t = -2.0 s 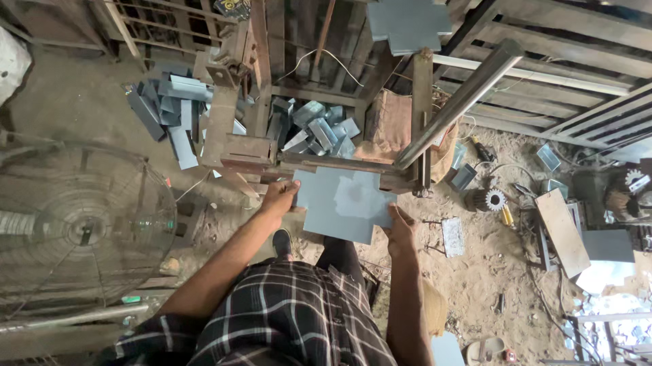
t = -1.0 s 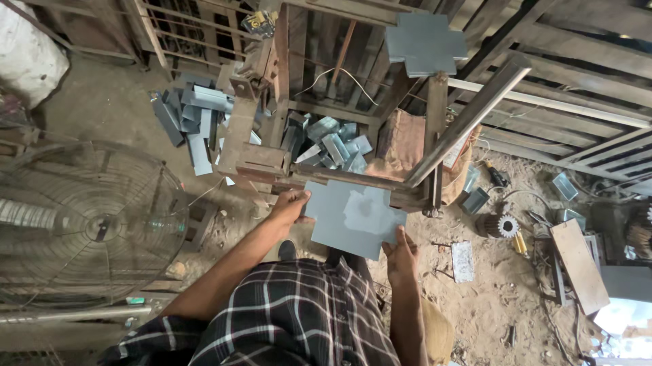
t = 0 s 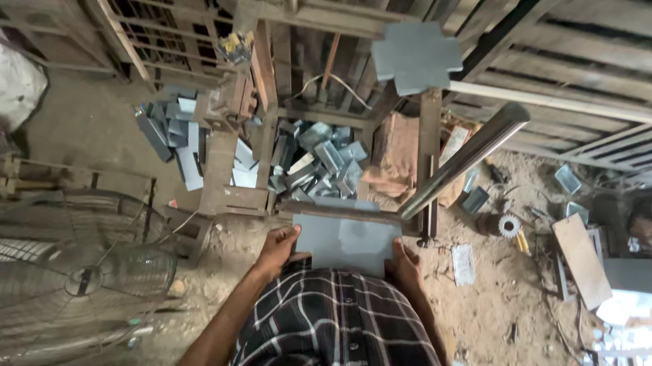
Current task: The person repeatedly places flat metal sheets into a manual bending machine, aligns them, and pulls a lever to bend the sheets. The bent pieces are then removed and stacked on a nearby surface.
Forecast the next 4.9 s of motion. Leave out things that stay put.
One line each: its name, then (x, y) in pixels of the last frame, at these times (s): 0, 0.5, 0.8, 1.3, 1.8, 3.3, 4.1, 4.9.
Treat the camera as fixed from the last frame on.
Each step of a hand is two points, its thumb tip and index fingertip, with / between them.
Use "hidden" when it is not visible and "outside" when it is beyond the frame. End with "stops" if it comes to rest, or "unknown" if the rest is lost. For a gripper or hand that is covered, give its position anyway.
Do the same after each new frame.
steel bending machine lever: (464, 161) (464, 161) (464, 161) (464, 161) (464, 161) (491, 266) (470, 276) (469, 272)
left hand: (299, 226)/(305, 238) (299, 229)/(297, 245) (298, 223)/(305, 231) (297, 221)/(304, 228) (299, 221)/(305, 228) (301, 223)/(307, 227) stops
right hand: (399, 242)/(389, 245) (398, 247)/(391, 247) (397, 241)/(392, 240) (395, 239)/(388, 238) (395, 238)/(389, 238) (570, 246)/(571, 217) (518, 255)/(497, 242) (520, 250)/(499, 238)

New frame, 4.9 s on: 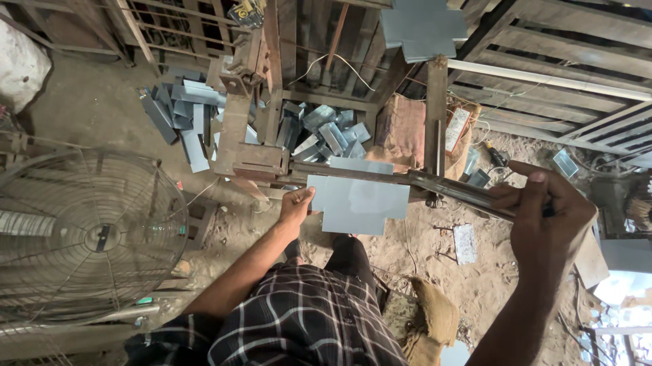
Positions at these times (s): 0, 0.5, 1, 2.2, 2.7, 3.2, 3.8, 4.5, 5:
steel bending machine lever: (484, 199) (483, 200) (480, 202) (476, 203) (486, 211) (462, 204) (414, 246) (406, 249) (398, 248)
left hand: (314, 188)/(320, 190) (314, 187)/(321, 189) (315, 185)/(321, 185) (313, 188)/(318, 186) (314, 187)/(319, 186) (314, 183)/(322, 190) (310, 182)/(315, 190) (365, 223)/(365, 209) (381, 225)/(384, 201)
right hand: (534, 170)/(513, 165) (532, 171)/(513, 167) (529, 179)/(507, 175) (530, 180)/(509, 180) (531, 185)/(505, 190) (457, 225)/(481, 201) (410, 290)/(424, 269) (397, 287)/(425, 273) (393, 287)/(408, 291)

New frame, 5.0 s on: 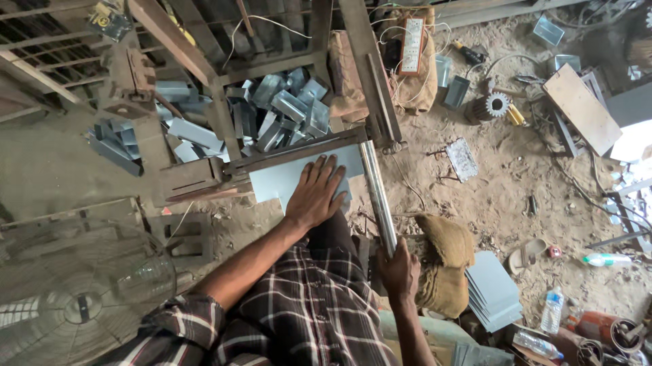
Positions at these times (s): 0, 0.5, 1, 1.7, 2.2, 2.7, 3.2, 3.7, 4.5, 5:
notched grey metal sheet: (307, 176) (306, 175) (306, 175) (307, 175) (307, 175) (306, 178) (309, 177) (307, 177) (309, 175) (299, 156)
steel bending machine lever: (379, 202) (378, 202) (378, 202) (380, 202) (381, 202) (380, 201) (382, 202) (381, 202) (393, 218) (407, 117)
left hand: (344, 194)/(340, 167) (344, 195)/(340, 168) (344, 195)/(340, 168) (345, 196)/(342, 168) (353, 187)/(344, 165) (355, 188)/(347, 161) (350, 192)/(343, 163) (345, 198)/(343, 167) (350, 208)/(338, 181) (334, 170)/(332, 154)
right hand: (381, 246)/(398, 243) (378, 248)/(392, 248) (379, 246)/(390, 248) (380, 248)/(393, 252) (381, 246)/(395, 248) (380, 251)/(395, 253) (382, 249)/(397, 247) (381, 250)/(395, 252) (409, 243)/(410, 211) (430, 148)/(412, 113)

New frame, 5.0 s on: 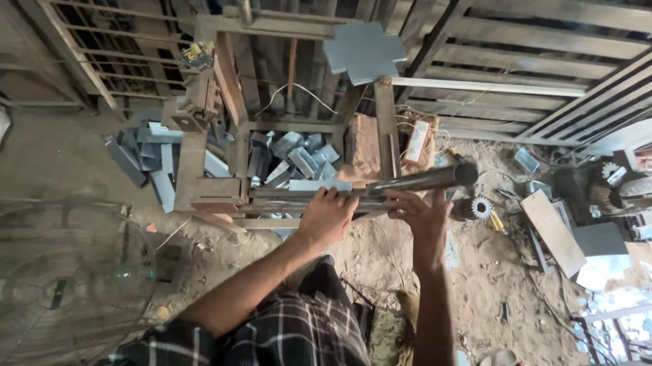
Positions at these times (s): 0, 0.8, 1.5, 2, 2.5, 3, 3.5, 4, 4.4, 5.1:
notched grey metal sheet: (320, 195) (323, 195) (337, 251) (356, 247) (326, 235) (329, 234) (329, 229) (330, 225) (329, 224) (331, 214)
steel bending machine lever: (423, 181) (406, 121) stops
left hand: (347, 215)/(349, 201) (347, 198)/(346, 180) (318, 263)/(327, 271) (303, 252)/(314, 198) (268, 225)/(274, 223) (286, 235)/(291, 234) (284, 224)/(291, 224) (285, 220)/(289, 222) (283, 214)/(288, 213) (286, 209)/(290, 208)
right hand: (439, 207)/(426, 180) (367, 202)/(376, 206) (426, 291)/(393, 270) (372, 258)/(367, 256) (339, 250)/(334, 242) (335, 250)/(334, 242) (381, 255)/(344, 237) (394, 275)/(372, 244) (401, 286)/(383, 261) (396, 238)/(378, 227)

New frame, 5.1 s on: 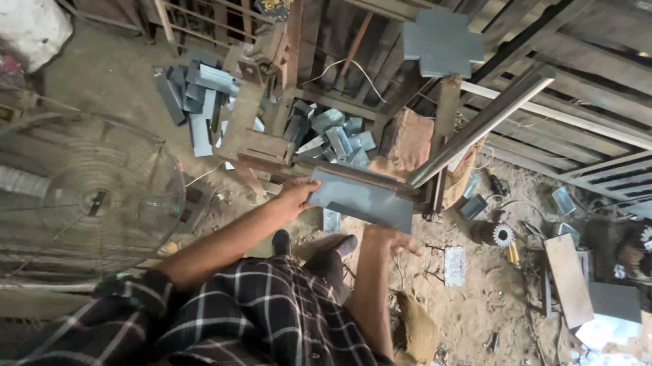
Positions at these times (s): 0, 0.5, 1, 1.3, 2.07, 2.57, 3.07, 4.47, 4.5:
steel bending machine lever: (481, 127) (481, 127) (481, 127) (481, 127) (481, 127) (481, 127) (483, 195) (469, 230) (469, 229)
left hand: (320, 183)/(323, 184) (319, 182)/(324, 183) (318, 183)/(321, 185) (318, 183)/(323, 184) (318, 183)/(320, 184) (321, 188)/(322, 189) (322, 191)/(320, 197) (368, 193)/(364, 165) (368, 193)/(364, 165)
right hand: (420, 241)/(402, 225) (421, 229)/(416, 229) (402, 225)/(400, 232) (403, 222)/(400, 229) (404, 222)/(402, 229) (426, 225)/(429, 231) (546, 148)/(585, 152) (451, 216)/(475, 210) (451, 217)/(476, 210)

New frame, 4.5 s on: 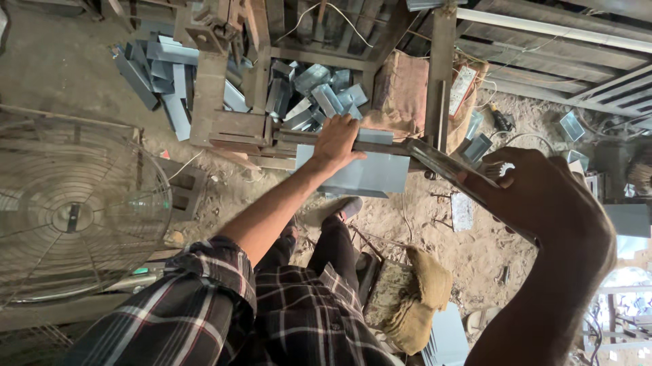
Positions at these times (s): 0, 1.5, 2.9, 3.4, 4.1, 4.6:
notched grey metal sheet: (356, 168) (357, 163) (356, 166) (355, 166) (360, 158) (368, 137)
steel bending machine lever: (479, 188) (429, 213) (391, 218) (403, 219) (472, 185) (486, 96)
left hand: (364, 159)/(355, 129) (375, 149)/(352, 128) (367, 155)/(361, 141) (363, 157)/(358, 140) (390, 179)/(380, 136) (400, 158)/(374, 125)
right hand: (458, 183)/(486, 168) (433, 258)/(439, 244) (378, 260)/(382, 271) (392, 266)/(406, 250) (536, 179)/(460, 161) (440, 159)/(463, 132)

